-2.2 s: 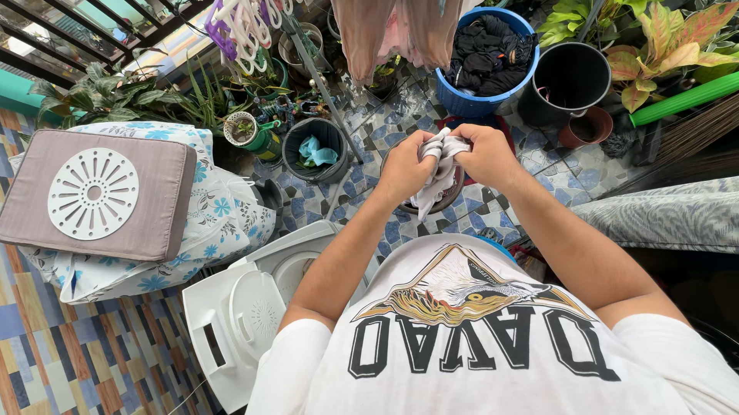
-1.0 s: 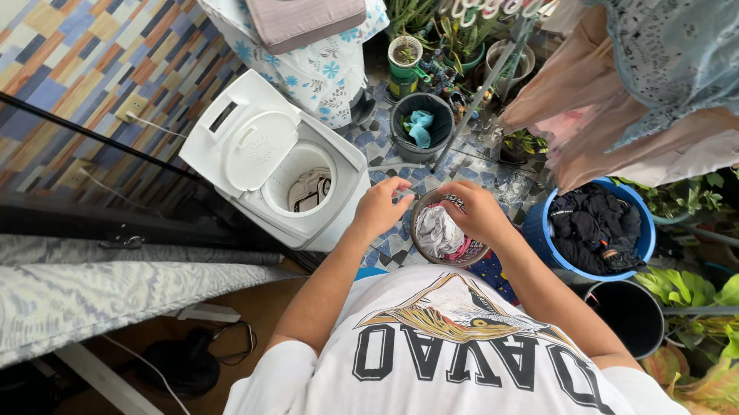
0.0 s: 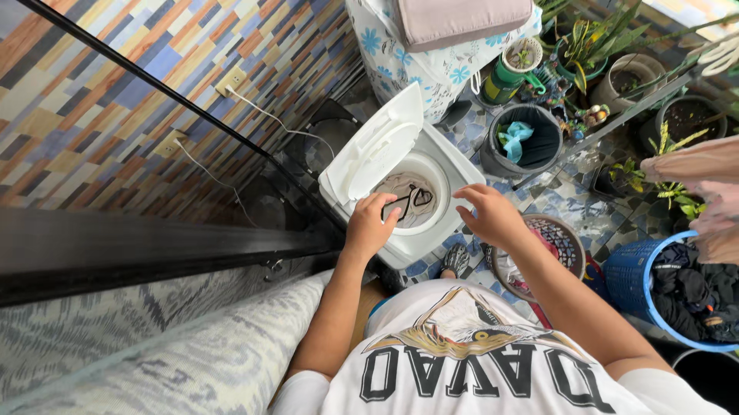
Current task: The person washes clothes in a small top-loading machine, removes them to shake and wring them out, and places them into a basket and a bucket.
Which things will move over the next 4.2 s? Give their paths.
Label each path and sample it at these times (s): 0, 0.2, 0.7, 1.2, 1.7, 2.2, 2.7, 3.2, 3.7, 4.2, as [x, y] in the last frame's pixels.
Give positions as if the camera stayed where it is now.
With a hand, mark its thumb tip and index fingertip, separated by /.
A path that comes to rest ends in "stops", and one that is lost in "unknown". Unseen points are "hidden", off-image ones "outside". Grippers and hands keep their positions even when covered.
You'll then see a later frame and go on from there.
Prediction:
cream top with black trim: [406, 198] [406, 198] [406, 198] [413, 209] [414, 181] [465, 193] [494, 202] [527, 327] [613, 414] [584, 379]
left hand: [398, 210]/[395, 198] [418, 190]/[413, 178] [437, 201]/[432, 191] [438, 219]/[436, 211] [435, 188]/[431, 184] [451, 178]/[440, 158] [457, 209]/[449, 176] [494, 238]/[495, 244] [553, 367]/[565, 352] [570, 350]/[588, 340]
right hand: [459, 209]/[456, 196] [461, 189]/[456, 178] [452, 180]/[448, 170] [446, 193]/[440, 182] [454, 192]/[446, 175] [470, 147]/[456, 137] [587, 189]/[571, 185] [577, 359]/[592, 364] outside [597, 407]/[605, 396]

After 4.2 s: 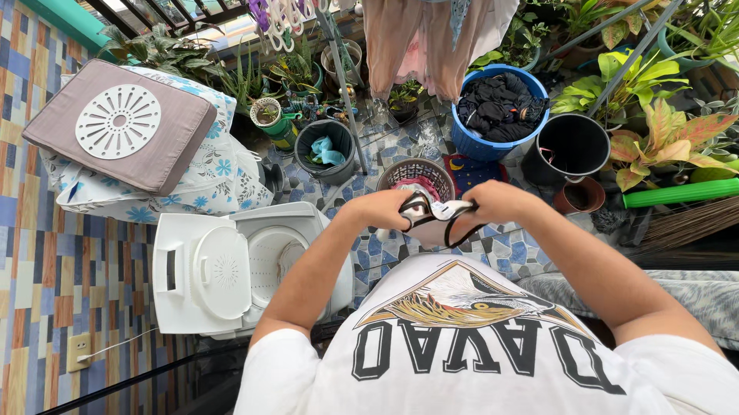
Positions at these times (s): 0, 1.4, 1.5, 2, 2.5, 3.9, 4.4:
cream top with black trim: [439, 220] [418, 93] [416, 135] [405, 89] [390, 76] [401, 207] [388, 152]
left hand: [410, 219]/[411, 201] [377, 171]/[373, 150] [383, 186]/[390, 184] [375, 178]/[382, 163] [355, 175]/[367, 154] [357, 203]/[362, 188] [359, 156]/[355, 130]
right hand: [464, 222]/[462, 211] [465, 160]/[480, 144] [447, 190]/[434, 175] [449, 185]/[428, 169] [447, 160]/[439, 133] [444, 187]/[428, 178] [440, 150]/[439, 136]

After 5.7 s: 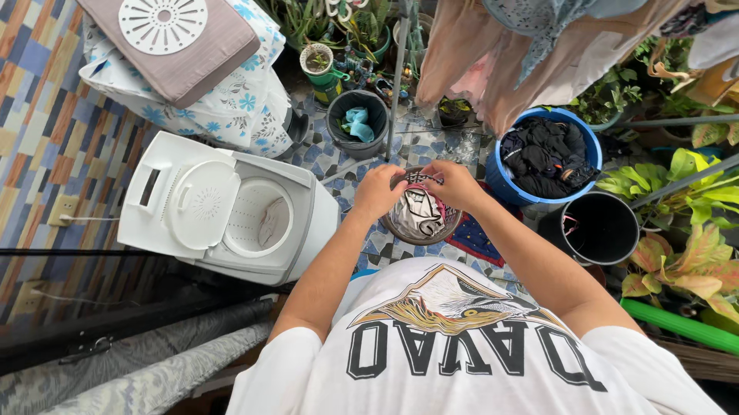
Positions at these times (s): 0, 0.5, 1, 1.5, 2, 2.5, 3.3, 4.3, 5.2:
white T-shirt with colorful print: [274, 221] [274, 221] [274, 221] [274, 221] [285, 218] [298, 231] [230, 208] [320, 232] [400, 259]
left hand: [406, 183]/[403, 172] [257, 209]/[251, 203] [223, 207]/[221, 203] [259, 189]/[255, 187] [270, 218]/[267, 208] [280, 223]/[276, 219] [216, 204]/[217, 196] [228, 185]/[232, 187] [349, 214]/[354, 205]
right hand: [426, 183]/[425, 172] [292, 198]/[288, 189] [232, 191]/[229, 186] [252, 185]/[251, 184] [275, 200]/[272, 198] [276, 214]/[274, 211] [234, 196]/[225, 184] [399, 238]/[407, 221] [450, 288]/[451, 274]

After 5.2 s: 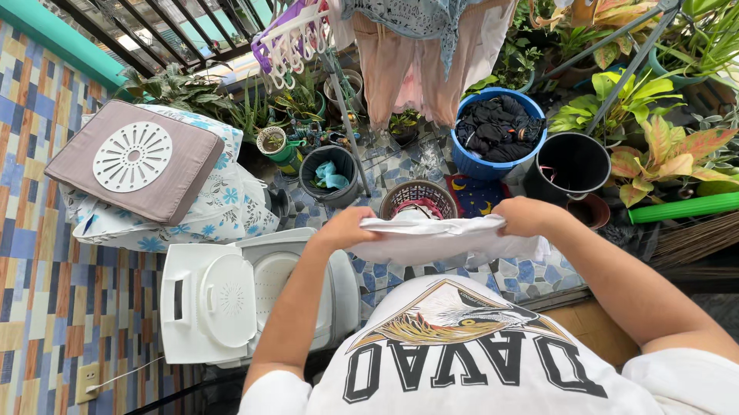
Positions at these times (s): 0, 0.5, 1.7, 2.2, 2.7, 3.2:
white T-shirt with colorful print: [439, 240] [448, 157] [458, 169] [441, 92] [434, 101] [425, 164]
left hand: [369, 229]/[369, 219] [366, 233]/[384, 211] [366, 241]/[377, 232] [361, 238]/[376, 213] [351, 201]/[355, 180] [342, 186]/[322, 156]
right hand: [498, 236]/[490, 225] [475, 234]/[471, 225] [483, 239]/[477, 218] [481, 233]/[467, 197] [478, 202]/[487, 178] [490, 201]/[537, 175]

